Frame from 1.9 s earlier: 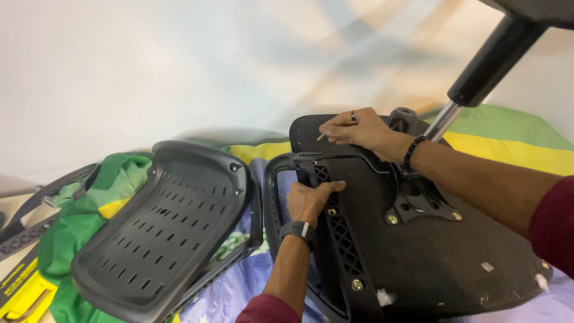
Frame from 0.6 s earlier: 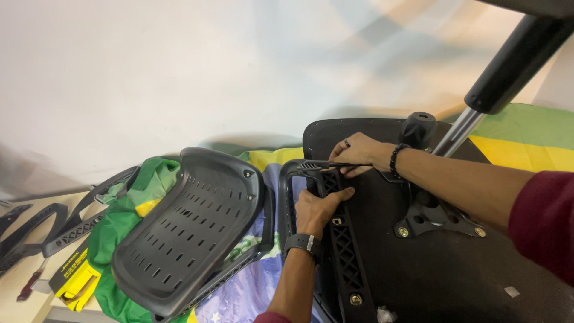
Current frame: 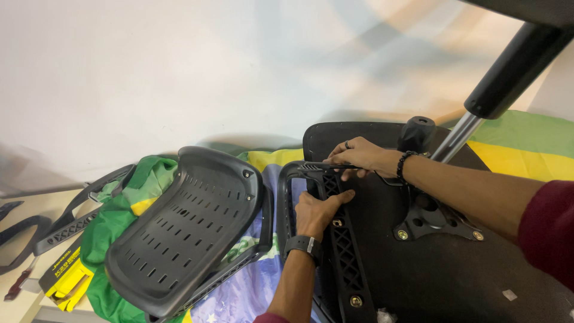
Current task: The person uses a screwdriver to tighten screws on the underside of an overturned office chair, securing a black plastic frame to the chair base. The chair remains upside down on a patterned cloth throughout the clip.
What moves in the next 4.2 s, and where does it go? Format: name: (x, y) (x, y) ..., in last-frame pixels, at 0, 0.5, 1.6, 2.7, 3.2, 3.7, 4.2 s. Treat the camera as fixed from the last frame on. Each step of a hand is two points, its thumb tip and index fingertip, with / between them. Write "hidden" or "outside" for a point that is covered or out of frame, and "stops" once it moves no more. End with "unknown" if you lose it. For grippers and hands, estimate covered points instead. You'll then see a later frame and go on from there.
black-handled screwdriver: hidden hidden hidden hidden hidden (531, 193) (360, 110)
right hand: (328, 163)/(332, 163) (326, 161)/(335, 170) (344, 182)/(334, 169) outside unknown

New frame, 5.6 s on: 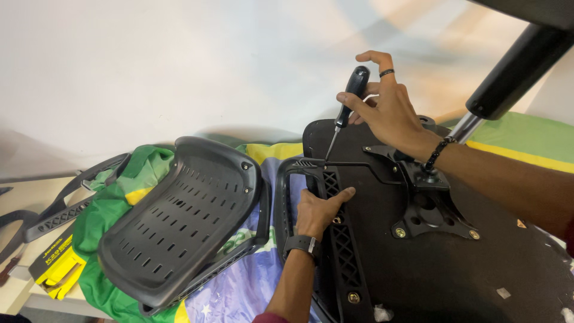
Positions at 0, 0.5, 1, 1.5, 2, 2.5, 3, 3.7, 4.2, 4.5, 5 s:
black-handled screwdriver: (345, 111) (342, 110) (342, 108) (336, 106) (342, 101) (342, 107) (345, 106) (362, 118) (353, 111) (337, 109) (345, 110)
right hand: (343, 95)/(362, 62) (339, 96)/(349, 62) (337, 96)/(346, 61) (328, 87)/(340, 61) (337, 80)/(345, 52) (337, 89)/(346, 62) (340, 88)/(352, 63) (368, 100)/(383, 84) (346, 95)/(359, 74) (334, 88)/(335, 66) (335, 94)/(340, 59)

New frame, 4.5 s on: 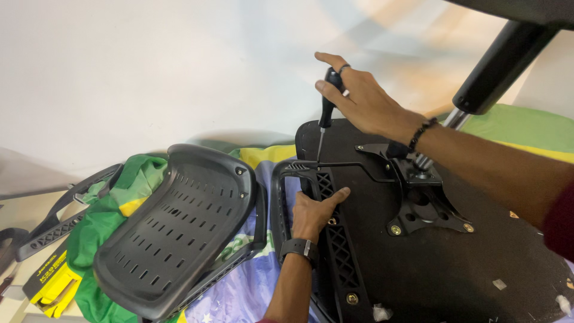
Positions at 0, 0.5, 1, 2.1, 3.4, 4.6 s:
black-handled screwdriver: (327, 109) (335, 110) (342, 113) (333, 125) (337, 122) (331, 121)
right hand: (323, 89)/(323, 67) (324, 95)/(327, 60) (337, 95)/(339, 74) (336, 132)/(342, 119) (351, 134)/(344, 119) (344, 128)/(344, 115)

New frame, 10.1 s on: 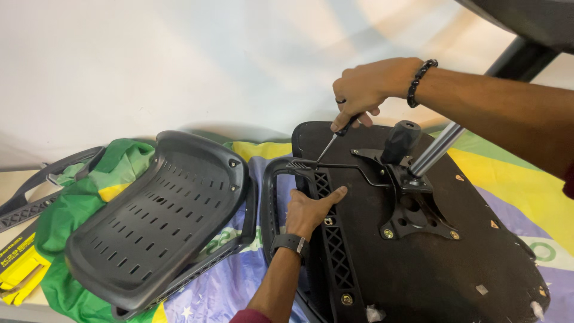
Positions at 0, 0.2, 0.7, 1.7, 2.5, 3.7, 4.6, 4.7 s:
left hand: (345, 192)/(297, 193) (345, 192)/(300, 197) (345, 192)/(303, 196) (345, 193)/(302, 197) (343, 192)/(304, 196) (333, 188)/(321, 197) stops
right hand: (339, 134)/(365, 126) (364, 145)/(351, 125) (359, 143)/(352, 121) (342, 134)/(361, 125) (348, 139)/(352, 127) (355, 142)/(352, 127) (341, 136)/(365, 127) (359, 143)/(353, 120)

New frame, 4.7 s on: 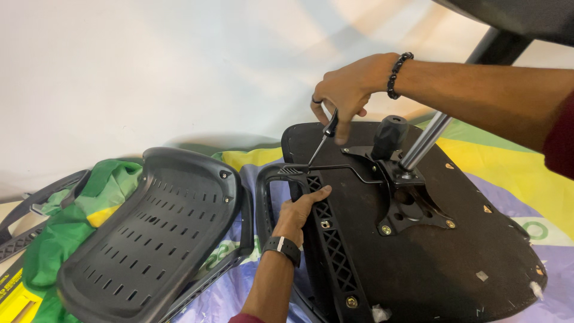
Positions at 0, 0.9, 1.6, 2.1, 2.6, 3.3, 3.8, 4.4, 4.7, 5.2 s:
black-handled screwdriver: (331, 127) (324, 127) (331, 124) (336, 129) (338, 141) (382, 186) (445, 233) (542, 238) (531, 244) (534, 251)
right hand: (349, 142)/(341, 120) (338, 141)/(328, 123) (349, 132)/(340, 122) (338, 136)/(351, 131) (337, 149)/(353, 145) (385, 187)/(392, 194) (448, 239)/(451, 238) (539, 247)/(556, 236) (515, 227)/(522, 212) (499, 213)/(507, 217)

